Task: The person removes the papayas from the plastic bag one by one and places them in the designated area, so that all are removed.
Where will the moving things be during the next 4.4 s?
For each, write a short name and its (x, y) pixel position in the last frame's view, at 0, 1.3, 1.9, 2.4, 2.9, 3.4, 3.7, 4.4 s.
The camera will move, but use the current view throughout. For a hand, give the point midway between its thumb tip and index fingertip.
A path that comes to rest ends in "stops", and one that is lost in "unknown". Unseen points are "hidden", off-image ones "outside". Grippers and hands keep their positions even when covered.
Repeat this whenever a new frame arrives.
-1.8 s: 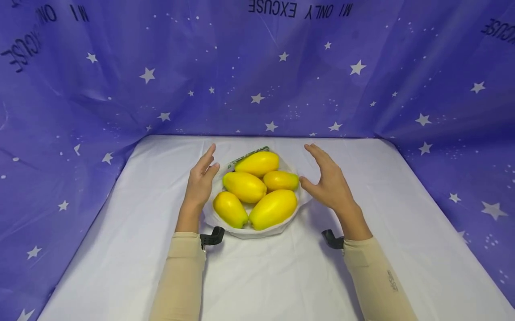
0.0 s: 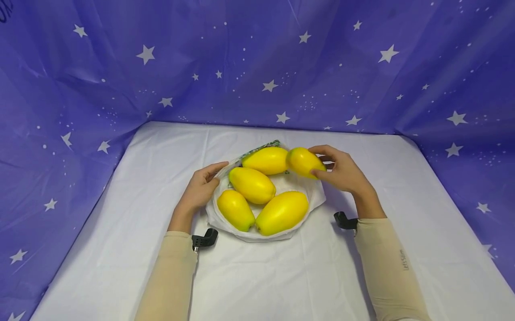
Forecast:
small yellow papaya: (306, 162) (331, 164) stops
large yellow papaya: (282, 213) (282, 213) (282, 213) (282, 213) (300, 182) (351, 150) (368, 157) (368, 166)
right hand: (310, 162) (331, 155) (284, 208) (285, 214) (306, 185) (354, 150) (372, 153) (372, 159)

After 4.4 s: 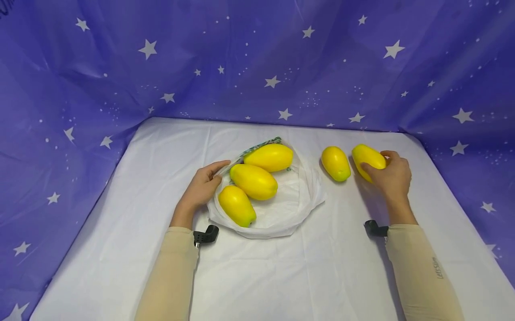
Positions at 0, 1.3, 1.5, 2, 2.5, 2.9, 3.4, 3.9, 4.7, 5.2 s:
large yellow papaya: (254, 182) (252, 182) (253, 181) (259, 186) (286, 175) (319, 161) (366, 157) (403, 163) (404, 179) (401, 181)
right hand: (375, 157) (255, 182) (253, 186) (263, 187) (290, 178) (326, 165) (373, 156) (411, 163) (410, 177) (397, 163)

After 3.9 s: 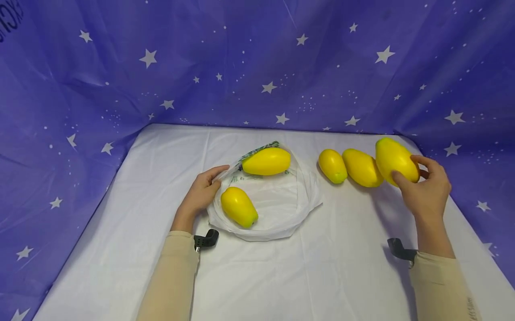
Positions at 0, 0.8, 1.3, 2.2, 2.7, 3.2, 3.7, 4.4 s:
large yellow papaya: (397, 163) (398, 179) (394, 180) stops
medium yellow papaya: (239, 207) (239, 207) (239, 207) (239, 207) (239, 207) (239, 205) (245, 203) (281, 182)
right hand: (405, 163) (405, 178) (391, 163) (281, 181) (242, 205) (233, 213) (244, 207) (281, 185)

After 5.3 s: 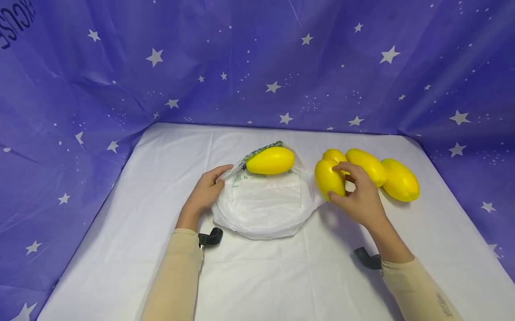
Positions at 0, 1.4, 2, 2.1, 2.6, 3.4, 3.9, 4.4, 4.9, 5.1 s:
medium yellow papaya: (330, 180) (342, 204) stops
right hand: (332, 182) (341, 199) (314, 173) (308, 170) (288, 162) (274, 161) (273, 164) (274, 168) (275, 172) (278, 173)

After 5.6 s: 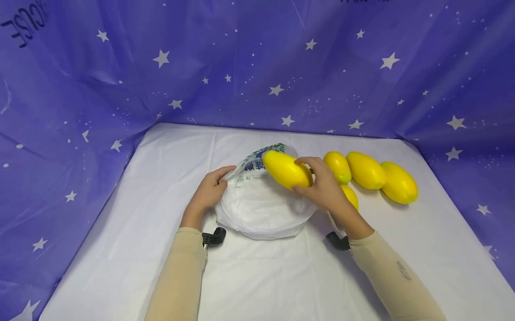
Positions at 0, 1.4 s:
long yellow papaya: (287, 170) (349, 174)
right hand: (294, 176) (355, 183)

